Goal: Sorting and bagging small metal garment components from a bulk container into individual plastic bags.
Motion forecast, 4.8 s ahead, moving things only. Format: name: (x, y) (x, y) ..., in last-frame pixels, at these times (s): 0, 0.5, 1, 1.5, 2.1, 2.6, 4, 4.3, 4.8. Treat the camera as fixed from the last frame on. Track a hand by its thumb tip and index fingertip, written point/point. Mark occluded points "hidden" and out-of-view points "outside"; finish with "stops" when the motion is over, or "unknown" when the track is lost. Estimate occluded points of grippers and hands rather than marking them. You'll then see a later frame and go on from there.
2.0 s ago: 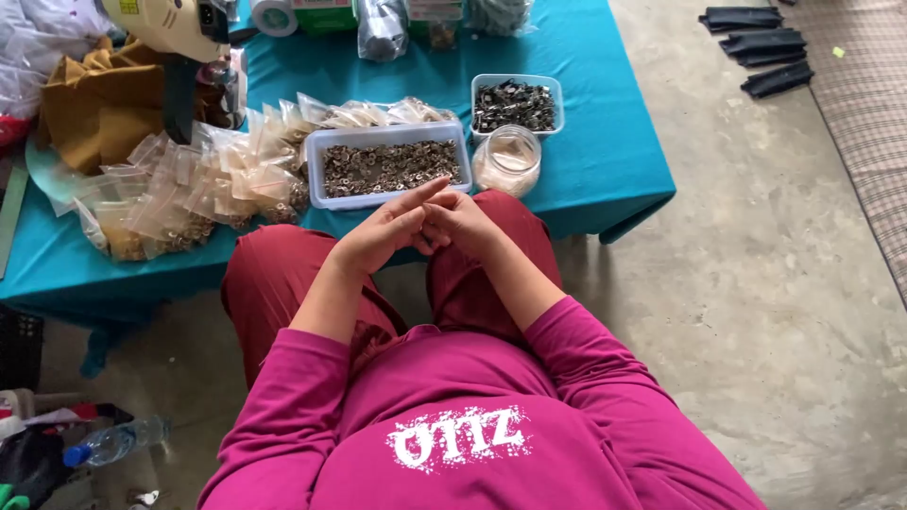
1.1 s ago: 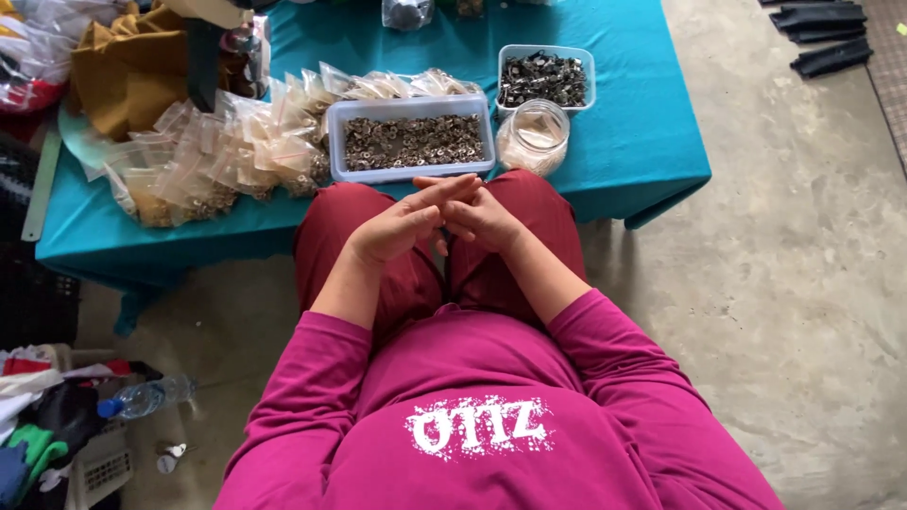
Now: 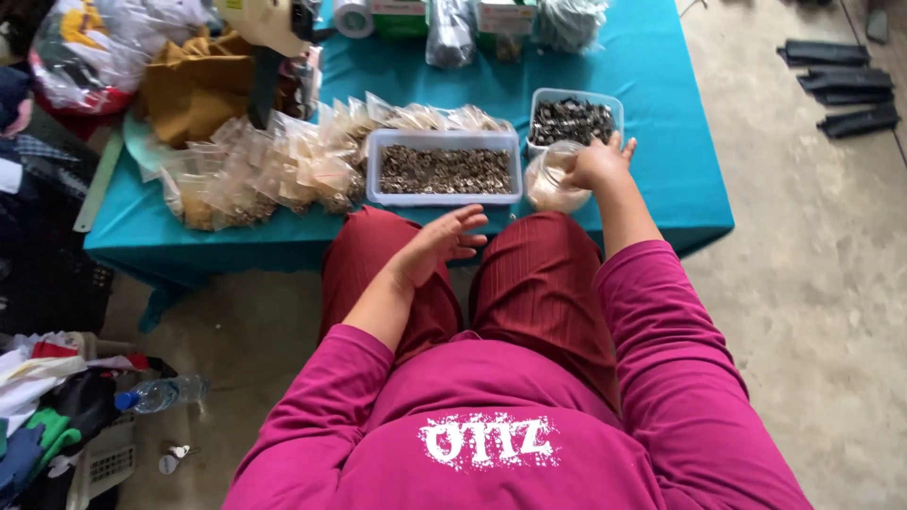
small clear zip bag: hidden (566, 157) (494, 217) (473, 226) (480, 227) (476, 249) hidden hidden (468, 260)
left hand: (459, 221)/(478, 206) (474, 240)/(487, 221) (480, 235)/(486, 209) (464, 215)/(468, 214) (466, 225)/(439, 184) (480, 237)/(480, 239) (497, 280)/(509, 267) (490, 294)/(507, 272) (483, 254)/(488, 243)
right hand: (561, 179)/(566, 167) (584, 155)/(589, 156) (509, 223)/(505, 226) (496, 227)/(498, 209) (500, 230)/(504, 226) (504, 230)/(503, 215) (492, 283)/(478, 286) (506, 254)/(472, 286) (490, 220)/(475, 233)

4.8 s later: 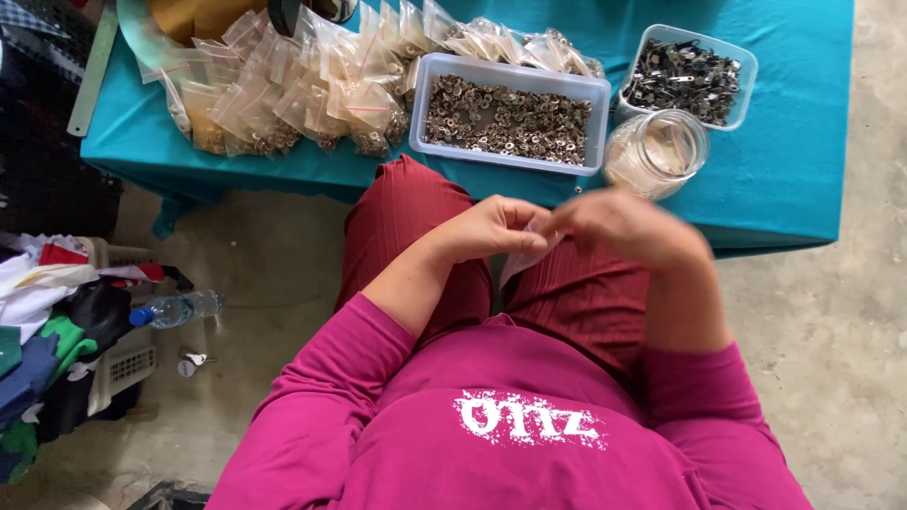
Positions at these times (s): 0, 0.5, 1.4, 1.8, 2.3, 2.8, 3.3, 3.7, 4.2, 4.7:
small clear zip bag: (524, 252) (525, 261) (517, 45) (509, 79) (516, 88) (516, 112) (524, 118) stops
left hand: (541, 244)/(549, 230) (529, 263)/(564, 236) (516, 28)/outside (530, 77)/(496, 32) (540, 104)/(517, 51) (527, 133)/(520, 88) (531, 135)/(529, 103) stops
right hand: (566, 217)/(541, 225) (447, 104)/(437, 91) (541, 158)/(530, 107) (540, 136)/(523, 128) (560, 92)/(563, 87) (568, 116)/(565, 91) (557, 113)/(552, 93) (562, 117)/(549, 89) (556, 108)/(548, 88) (554, 99)/(553, 81)

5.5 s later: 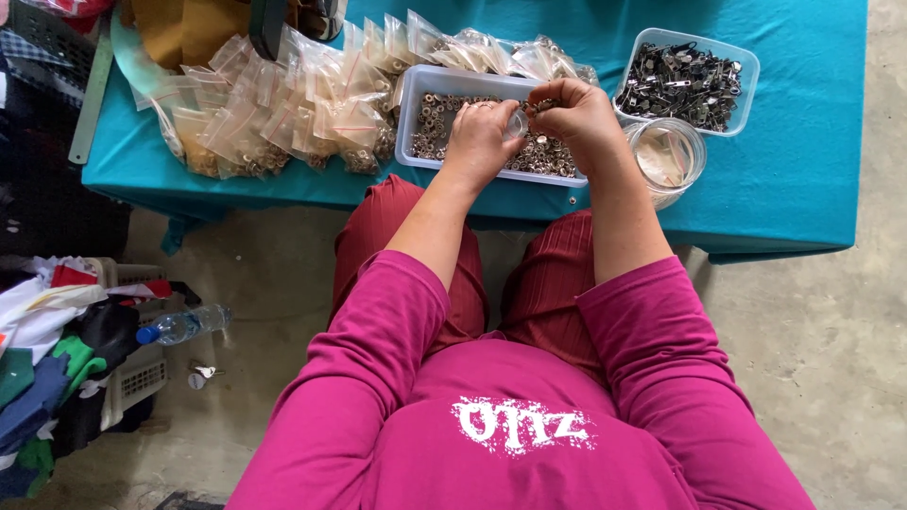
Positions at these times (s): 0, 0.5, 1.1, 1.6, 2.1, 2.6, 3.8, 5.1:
small clear zip bag: (516, 125) (515, 126) (515, 125) (515, 126) (516, 125) (515, 125) (513, 118) (498, 110)
left hand: (526, 140)/(518, 108) (526, 138)/(517, 109) (524, 137)/(517, 111) (525, 139)/(518, 108) (524, 138)/(518, 111) (524, 138)/(519, 110) (522, 134)/(514, 100) (508, 94)/(496, 70)
right hand: (532, 122)/(530, 98) (531, 112)/(529, 100) (529, 122)/(527, 108) (529, 127)/(525, 103) (528, 124)/(522, 106) (532, 119)/(521, 104) (564, 199)/(570, 199) (570, 207)/(566, 208)

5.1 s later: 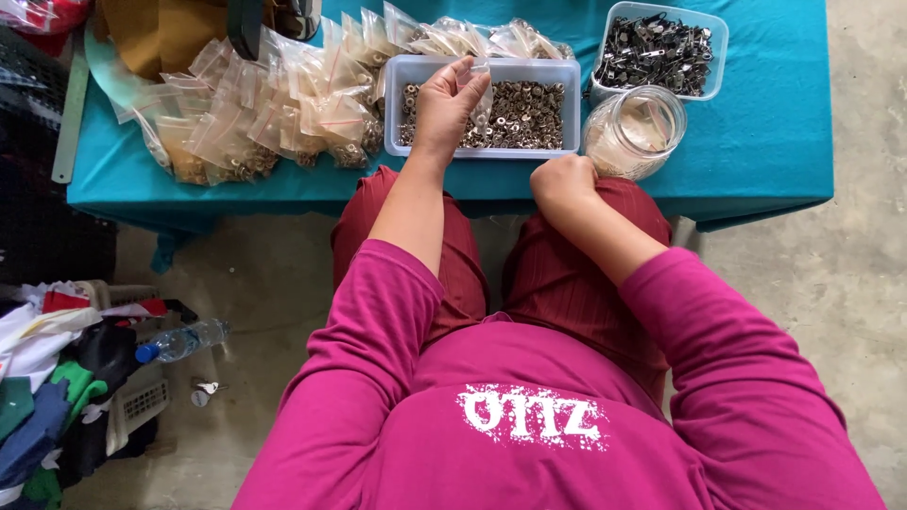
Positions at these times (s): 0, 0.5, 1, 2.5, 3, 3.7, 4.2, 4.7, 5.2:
small clear zip bag: (479, 93) (498, 102) (499, 117) (478, 98) (496, 113) stops
left hand: (488, 76)/(473, 55) (507, 116)/(498, 82) (517, 133)/(502, 91) (488, 111)/(471, 76) (496, 129)/(492, 98) (501, 129)/(500, 112) stops
right hand: (557, 186)/(553, 188) (513, 86)/(504, 103) (511, 110)/(511, 116) (523, 98)/(524, 83) (518, 111)/(521, 94) (515, 123)/(508, 104) (518, 116)/(506, 96) (517, 124)/(504, 98) (515, 114)/(499, 96)

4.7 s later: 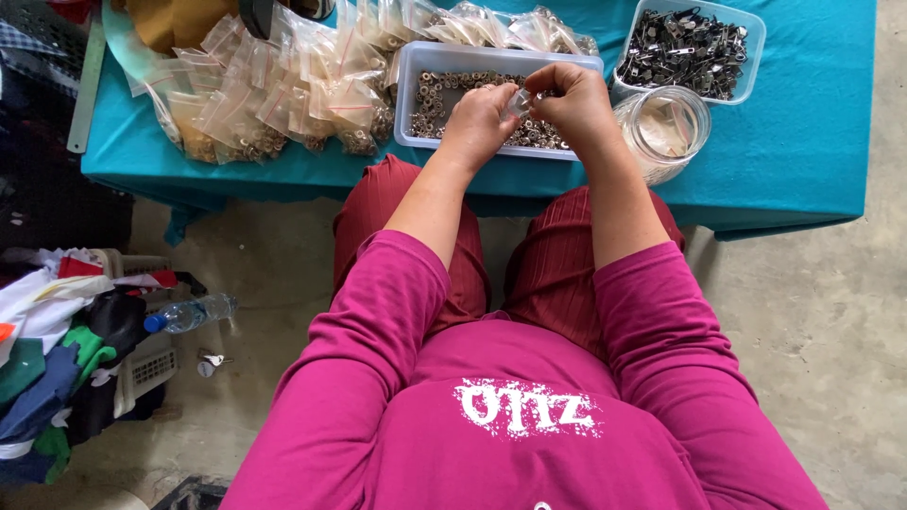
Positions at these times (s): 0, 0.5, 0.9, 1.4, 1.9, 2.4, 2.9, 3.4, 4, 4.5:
small clear zip bag: (516, 105) (514, 106) (515, 97) (521, 89) (535, 81) (571, 30) (589, 26) (606, 23) stops
left hand: (518, 118)/(516, 107) (517, 115)/(517, 101) (514, 111)/(515, 86) (514, 80)/(515, 46) (539, 113)/(546, 82) (518, 98)/(524, 83) (516, 95)/(521, 82) (515, 95)/(522, 81) (514, 97)/(520, 82) (520, 88)/(531, 76)
right hand: (535, 114)/(523, 86) (534, 104)/(518, 84) (546, 99)/(532, 85) (542, 62)/(519, 68) (545, 71)/(557, 70) (595, 26)/(603, 23) (589, 40)/(586, 33) (665, 138)/(656, 146) (675, 125)/(679, 121) (523, 91)/(531, 53)

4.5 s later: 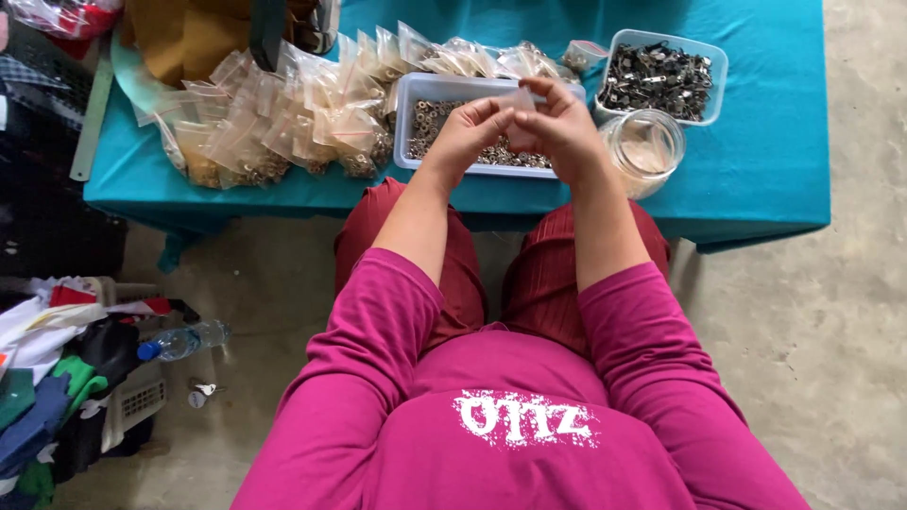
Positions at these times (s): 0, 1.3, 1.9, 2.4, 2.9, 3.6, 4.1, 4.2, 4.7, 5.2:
small clear zip bag: (517, 113) (518, 111) (518, 142) (521, 151) (525, 162) (476, 99) (487, 95) (491, 101) (490, 113) (492, 115)
handful of small metal rings: hidden hidden hidden hidden hidden hidden hidden hidden (526, 142) (525, 123)
left hand: (512, 114)/(521, 103) (508, 116)/(507, 122) (514, 131)/(519, 135) (526, 134)/(534, 135) (528, 154)/(538, 148) (490, 89)/(487, 61) (513, 109)/(490, 71) (515, 120)/(495, 77) (508, 133)/(494, 90) (510, 133)/(496, 94)
right hand: (515, 116)/(521, 83) (544, 97)/(544, 81) (525, 135)/(519, 126) (525, 148)/(512, 137) (556, 115)/(512, 161) (518, 150)/(516, 118) (525, 166)/(525, 139) (528, 166)/(523, 137) (521, 136)/(515, 127) (532, 133)/(527, 102)

